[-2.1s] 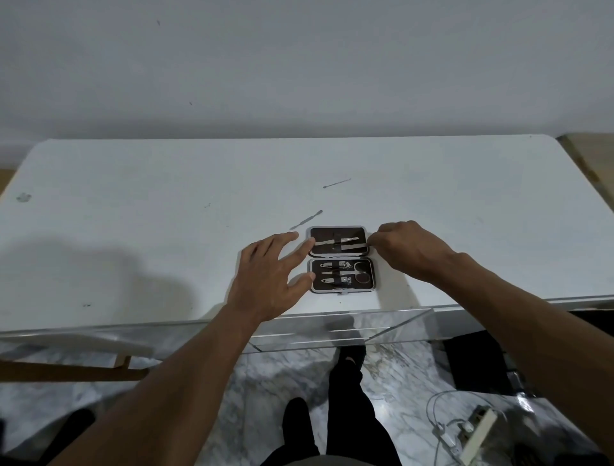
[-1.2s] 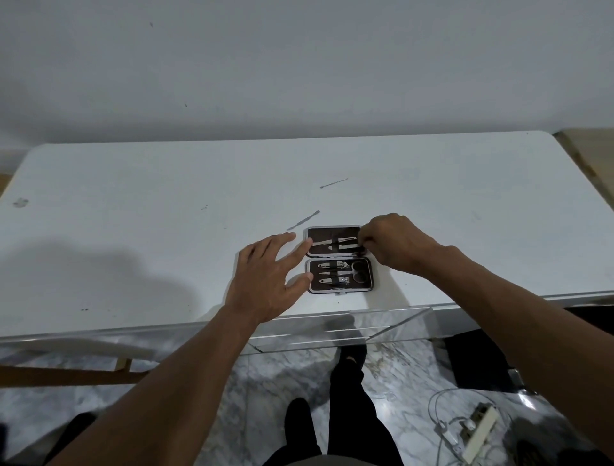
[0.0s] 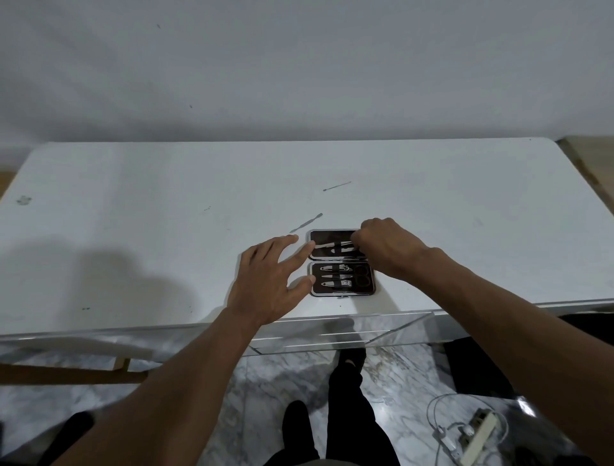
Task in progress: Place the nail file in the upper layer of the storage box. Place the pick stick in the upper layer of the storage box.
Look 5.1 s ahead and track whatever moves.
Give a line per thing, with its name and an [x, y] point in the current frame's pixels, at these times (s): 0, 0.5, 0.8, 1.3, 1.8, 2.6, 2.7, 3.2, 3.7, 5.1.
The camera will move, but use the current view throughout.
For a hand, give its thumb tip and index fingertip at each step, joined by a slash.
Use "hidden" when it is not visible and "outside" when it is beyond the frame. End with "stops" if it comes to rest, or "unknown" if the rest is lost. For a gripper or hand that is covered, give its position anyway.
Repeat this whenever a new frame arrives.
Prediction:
flat metal nail file: [348, 250] [347, 250] [347, 251] [339, 250] stops
metal cuticle pusher with flat tips: [307, 223] [307, 223] [307, 223] [307, 223] [307, 223] [307, 223] [307, 223] [305, 221] [308, 215] [334, 203]
right hand: [373, 239]/[364, 244] [374, 244]/[364, 250] [372, 246]/[359, 251] [361, 245]/[356, 250] [354, 241]/[348, 244] [362, 216]/[358, 221] [354, 212]/[349, 213] [319, 211]/[314, 216] [317, 224]/[318, 212] [335, 197]/[333, 203]

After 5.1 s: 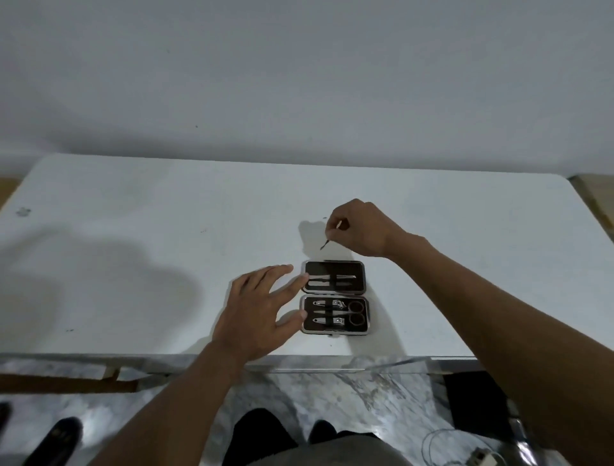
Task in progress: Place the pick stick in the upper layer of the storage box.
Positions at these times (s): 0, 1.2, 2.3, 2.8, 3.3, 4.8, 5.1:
metal cuticle pusher with flat tips: [331, 236] [362, 269] [332, 269] stops
thin metal pick stick: [338, 216] [338, 216] [338, 216] [338, 216] [332, 217] [366, 275] [358, 272]
right hand: [332, 230]/[330, 236] [381, 267]/[365, 264] [354, 272]/[341, 273] [356, 224]/[349, 213] [343, 210]/[337, 209] [369, 272]/[369, 273] [376, 265]/[374, 274]

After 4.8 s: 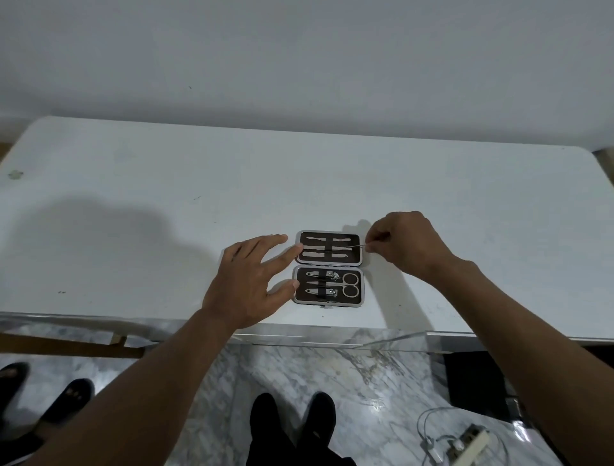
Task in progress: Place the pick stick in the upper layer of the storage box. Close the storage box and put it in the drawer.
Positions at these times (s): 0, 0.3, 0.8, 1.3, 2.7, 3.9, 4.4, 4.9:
brown checkered manicure case: [328, 267] [328, 267] [328, 267] [328, 267] [328, 267] [327, 267] [328, 268] [323, 283]
thin metal pick stick: [363, 245] [354, 242] [348, 243] [338, 244] [320, 245] [327, 245] [327, 245] hidden
left hand: [292, 278]/[295, 244] [293, 278]/[295, 244] [292, 278]/[295, 245] [292, 278]/[295, 244] [293, 278]/[297, 243] [297, 284]/[295, 257] [297, 283]/[294, 250] [306, 288]/[298, 260]
right hand: [367, 243]/[366, 244] [375, 235]/[371, 246] [368, 235]/[360, 241] [356, 239]/[354, 243] [338, 234]/[349, 238] [367, 275]/[354, 268] [364, 277]/[360, 244] [347, 294]/[347, 280]

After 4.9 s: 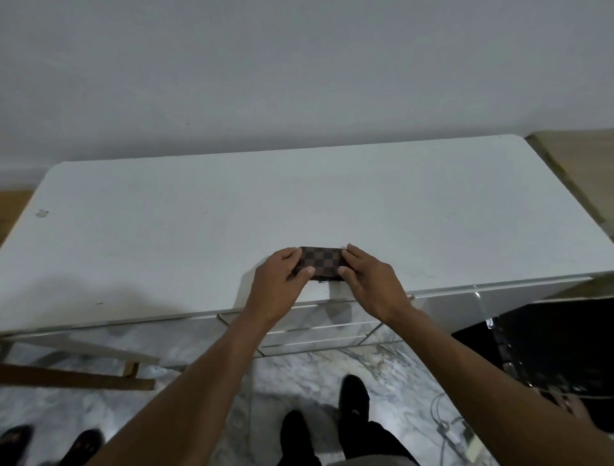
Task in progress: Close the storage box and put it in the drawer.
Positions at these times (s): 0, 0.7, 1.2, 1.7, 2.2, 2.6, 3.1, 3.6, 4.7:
white cabinet drawer: [318, 315] [318, 315] [318, 315] [318, 315] [318, 315] [319, 335] [330, 407] [334, 451] [327, 448]
left hand: [309, 268]/[299, 249] [306, 268]/[300, 253] [307, 283]/[296, 248] [305, 358]/[297, 335] [303, 356]/[287, 313] [306, 361]/[288, 318] [324, 459]/[293, 399] outside/[294, 442] [289, 284]/[279, 257]
right hand: [342, 266]/[341, 257] [345, 264]/[342, 253] [343, 269]/[340, 248] [347, 336]/[346, 316] [326, 335]/[342, 299] [335, 344]/[341, 311] [358, 432]/[360, 388] outside/[365, 428] [328, 284]/[329, 259]

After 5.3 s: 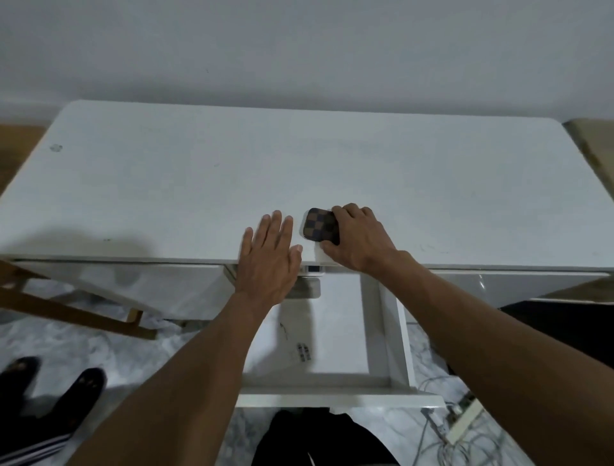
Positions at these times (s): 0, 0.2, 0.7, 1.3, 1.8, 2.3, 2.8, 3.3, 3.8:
brown checkered manicure case: [329, 227] [340, 248] [331, 311] [320, 320] [322, 320] [325, 327] stops
white cabinet drawer: [321, 400] [321, 400] [321, 400] [321, 400] [321, 400] [321, 400] [321, 416] [324, 409] [319, 327]
left hand: [294, 245]/[285, 220] [295, 244]/[286, 217] [294, 246]/[285, 217] [293, 246]/[285, 218] [294, 246]/[285, 219] [292, 318]/[285, 284] [296, 461]/[280, 399] [295, 451]/[281, 399] [291, 353]/[284, 309]
right hand: [325, 243]/[335, 220] [334, 266]/[346, 244] [325, 331]/[335, 296] [322, 335]/[324, 301] [321, 330]/[328, 302] [335, 342]/[345, 314] [353, 446]/[361, 400] [360, 457]/[365, 394] [349, 362]/[356, 308]

